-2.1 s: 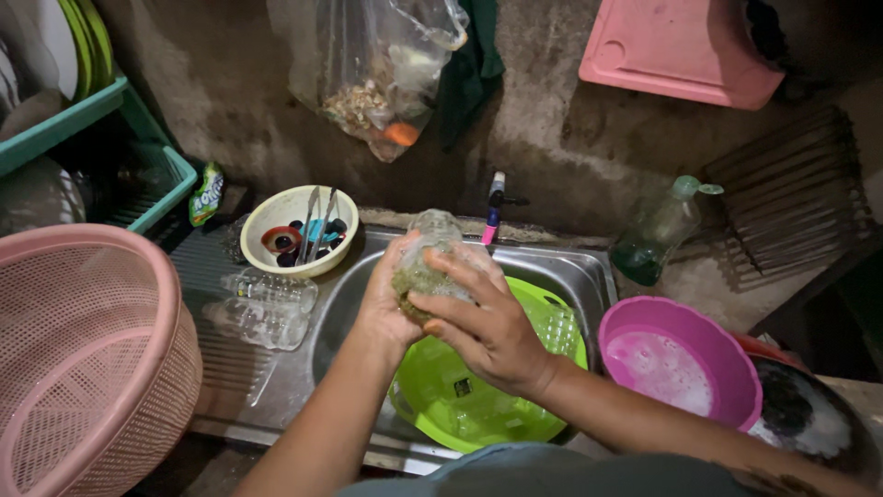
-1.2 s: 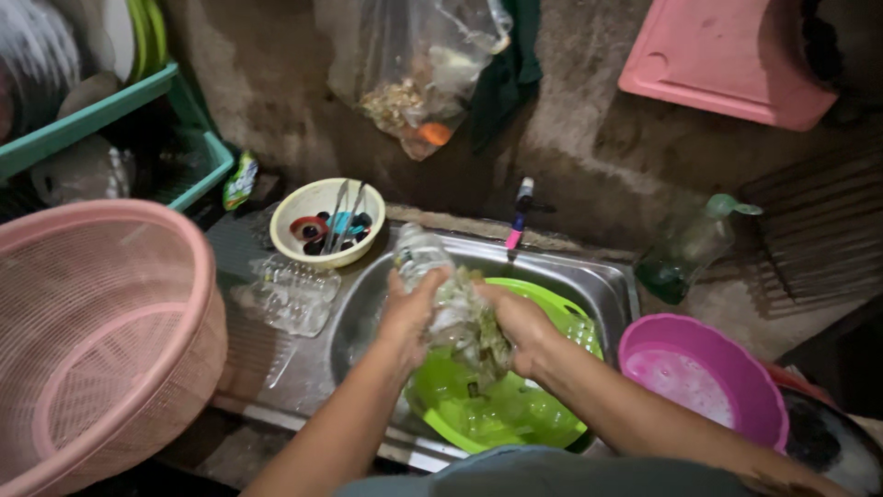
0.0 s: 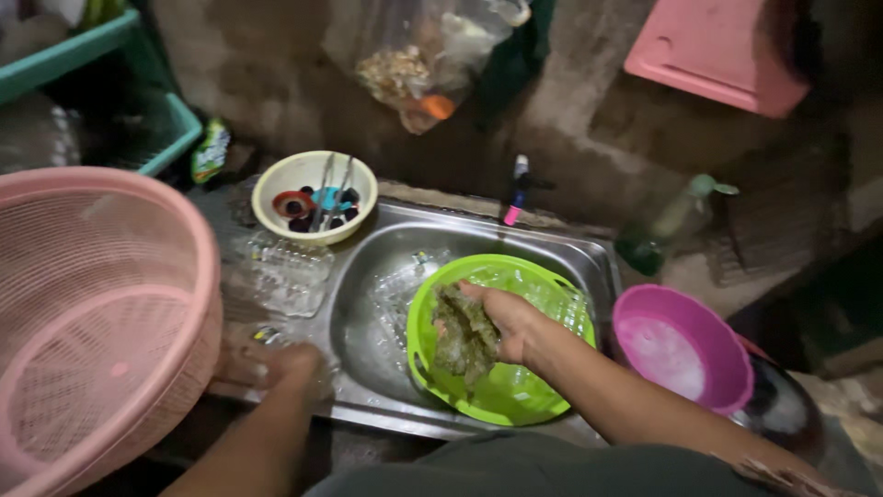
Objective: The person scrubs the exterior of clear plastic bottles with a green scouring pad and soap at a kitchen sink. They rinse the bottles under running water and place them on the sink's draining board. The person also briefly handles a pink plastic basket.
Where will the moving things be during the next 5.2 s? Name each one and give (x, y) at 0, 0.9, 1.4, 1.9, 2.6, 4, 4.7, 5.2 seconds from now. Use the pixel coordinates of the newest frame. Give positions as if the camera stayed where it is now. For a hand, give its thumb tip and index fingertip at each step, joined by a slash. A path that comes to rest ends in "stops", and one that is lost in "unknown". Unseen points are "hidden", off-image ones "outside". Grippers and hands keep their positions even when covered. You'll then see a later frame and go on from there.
clear plastic bottle: (287, 362) (292, 343) stops
green scouring pad: (464, 331) (674, 334) hidden hidden hidden hidden hidden hidden
black tap handle: (531, 184) (531, 184) (540, 184) (547, 191) (544, 214) (550, 193) (538, 173) (538, 173)
left hand: (305, 344)/(260, 357) (517, 240)/(497, 225) (563, 202)/(556, 179) (592, 186)/(569, 191) (501, 228)/(503, 235) (517, 221)/(517, 222) (494, 263)/(483, 247) (245, 280)/(262, 301)
right hand: (464, 285)/(440, 301) (684, 294)/(678, 311) (601, 250)/(592, 254) (534, 229)/(527, 232) (502, 234)/(500, 235) (560, 192)/(562, 207) (510, 270)/(504, 257) (312, 267)/(310, 265)

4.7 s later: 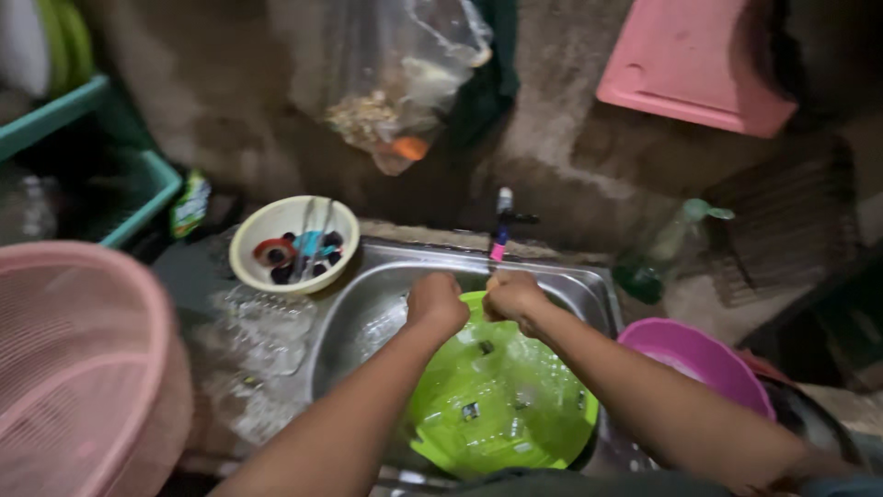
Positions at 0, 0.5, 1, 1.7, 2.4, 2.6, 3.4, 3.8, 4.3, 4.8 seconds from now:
pink plastic basket: (80, 373) (80, 373) outside (175, 251) (413, 233) (460, 235) outside outside outside outside
magenta plastic basin: (697, 367) (697, 367) (697, 367) (697, 367) (697, 367) (697, 367) (697, 367) (697, 367) (709, 373) (684, 396)
left hand: (466, 304)/(456, 287) (200, 339)/(228, 357) outside (184, 395)/(188, 377) (429, 400)/(398, 339) (487, 443)/(470, 403) outside outside (713, 476)/(718, 437) outside/(656, 478)
right hand: (486, 309)/(480, 295) (273, 321)/(276, 318) (130, 366)/(148, 388) (318, 312)/(315, 294) (558, 307)/(550, 303) (615, 320)/(603, 308) outside outside outside outside

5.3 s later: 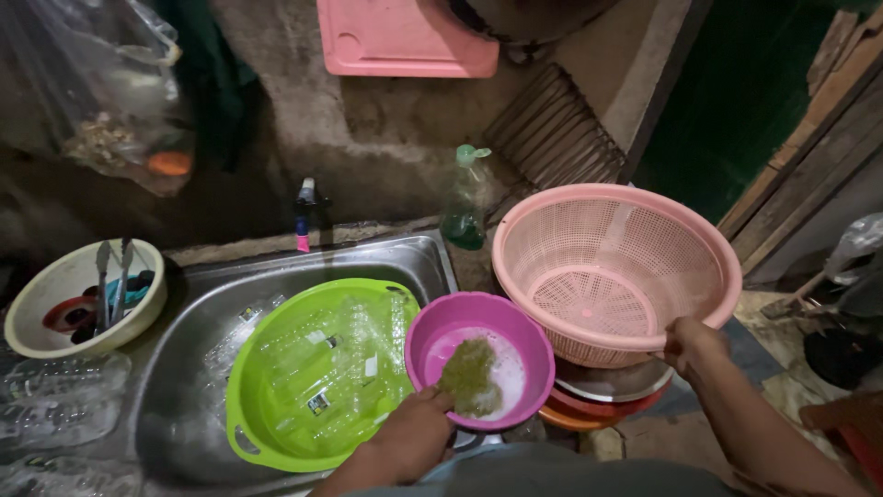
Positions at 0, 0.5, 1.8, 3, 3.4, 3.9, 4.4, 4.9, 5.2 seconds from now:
green scouring pad: (469, 376) (469, 376) (469, 376) (469, 376) (198, 421) (200, 427) (177, 430) (160, 433) (154, 397)
pink plastic basket: (614, 273) (610, 277) (510, 296) stops
magenta plastic basin: (479, 360) (459, 376) (240, 388) (155, 423) (160, 421) (163, 422) (141, 440) (103, 442) (103, 442)
left hand: (444, 457)/(443, 443) (438, 453)/(424, 447) (163, 440)/(174, 435) (86, 468)/(72, 446) (176, 455)/(186, 424) (180, 431)/(182, 435) (164, 427)/(163, 415) (115, 404)/(124, 401) (91, 377)/(103, 377)
right hand: (673, 326)/(679, 333) (648, 328)/(640, 339) (321, 392)/(326, 379) (230, 409)/(251, 383) (225, 407)/(248, 381) (237, 408)/(253, 379) (225, 428)/(243, 409) (173, 348)/(196, 362) (86, 357)/(81, 390)

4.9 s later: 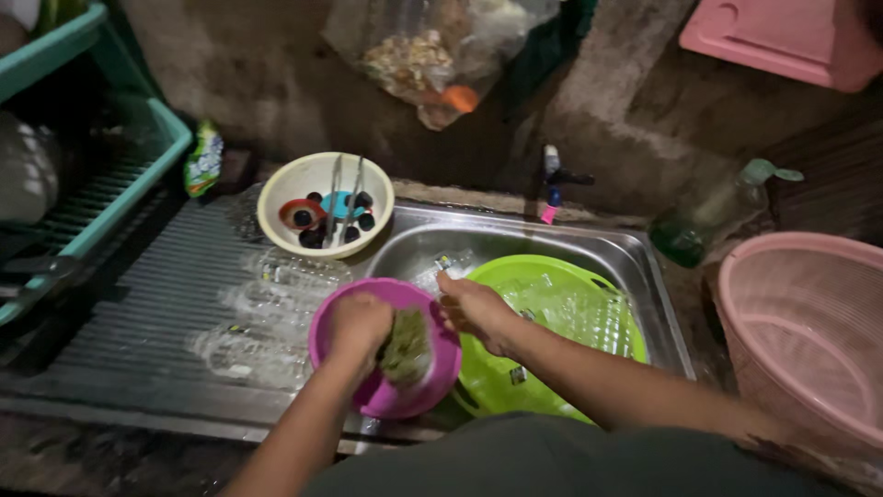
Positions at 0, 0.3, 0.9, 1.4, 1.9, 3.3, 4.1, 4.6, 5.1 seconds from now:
green scouring pad: (406, 345) (411, 314) (405, 322) (418, 322) (551, 291) (660, 289) (670, 298) (647, 295) (620, 292)
clear plastic bottle: hidden hidden hidden hidden hidden hidden hidden (537, 308) (533, 274)
left hand: (386, 307)/(390, 308) (391, 279)/(395, 282) (382, 285)/(385, 301) (385, 271)/(384, 289) (497, 317)/(497, 327) (567, 375)/(523, 337) (589, 394)/(561, 377) (523, 301)/(500, 288) (482, 197)/(483, 206)
right hand: (441, 274)/(436, 290) (404, 261)/(376, 288) (389, 278)/(398, 309) (396, 278)/(391, 298) (562, 257)/(533, 266) (677, 258)/(640, 267) (690, 264)/(661, 269) (661, 261)/(623, 272) (647, 246)/(599, 260)

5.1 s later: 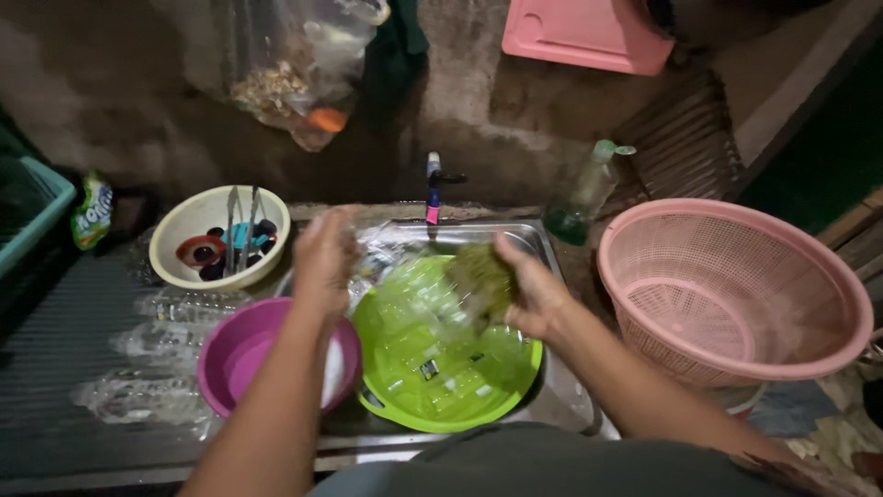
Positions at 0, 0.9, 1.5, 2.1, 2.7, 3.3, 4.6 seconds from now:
green scouring pad: (480, 280) (395, 249) (409, 261) (424, 239) (448, 201) (453, 181) (452, 189)
clear plastic bottle: (407, 276) (391, 290) (400, 304) (402, 290) (434, 297) (442, 290) (426, 297)
left hand: (345, 210)/(351, 219) (339, 225)/(341, 256) (349, 219)/(363, 236) (349, 218)/(370, 233) (413, 228)/(451, 250) (445, 255)/(472, 252) (417, 242)/(452, 249)
right hand: (498, 235)/(465, 254) (371, 265)/(374, 233) (388, 262)/(397, 230) (383, 244)/(413, 219) (409, 191)/(418, 193) (432, 190)/(433, 186) (426, 194)/(431, 191)

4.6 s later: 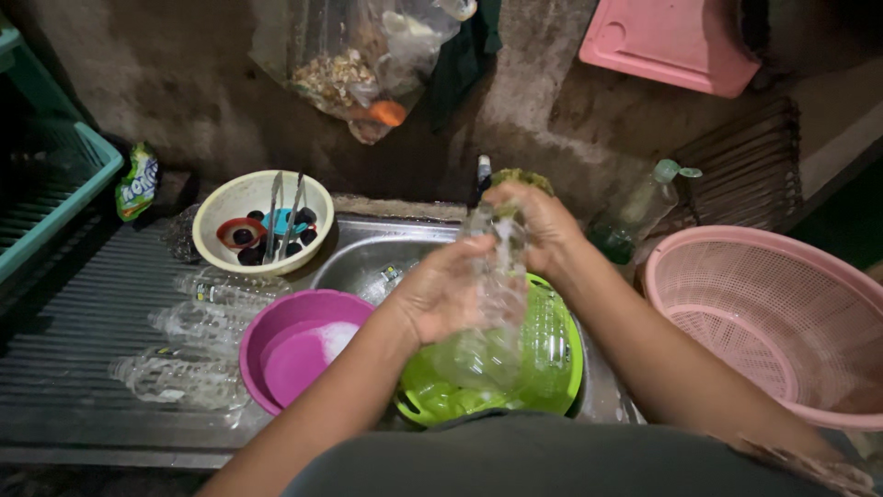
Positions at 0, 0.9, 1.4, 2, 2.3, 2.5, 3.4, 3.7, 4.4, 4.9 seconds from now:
green scouring pad: (516, 191) (435, 227) (433, 235) (499, 166) (528, 162) (517, 168) (515, 180) (507, 180) (520, 187) (412, 246)
clear plastic bottle: (488, 297) (429, 267) (408, 225) (485, 256) (497, 260) (489, 275) (474, 296) (482, 297) (483, 281) (402, 235)
left hand: (490, 241)/(513, 251) (395, 184)/(421, 201) (376, 190)/(414, 203) (448, 171)/(466, 200) (528, 275)/(481, 238) (515, 276)/(519, 254) (522, 286)/(484, 254) (496, 258)/(525, 270) (493, 232)/(496, 245) (368, 193)/(410, 209)
right hand: (490, 194)/(493, 191) (436, 238)/(433, 201) (449, 254)/(459, 204) (481, 175)/(494, 150) (498, 169)/(526, 148) (496, 177)/(502, 170) (488, 203)/(500, 178) (489, 193)/(483, 191) (490, 182)/(484, 195) (392, 280)/(401, 212)

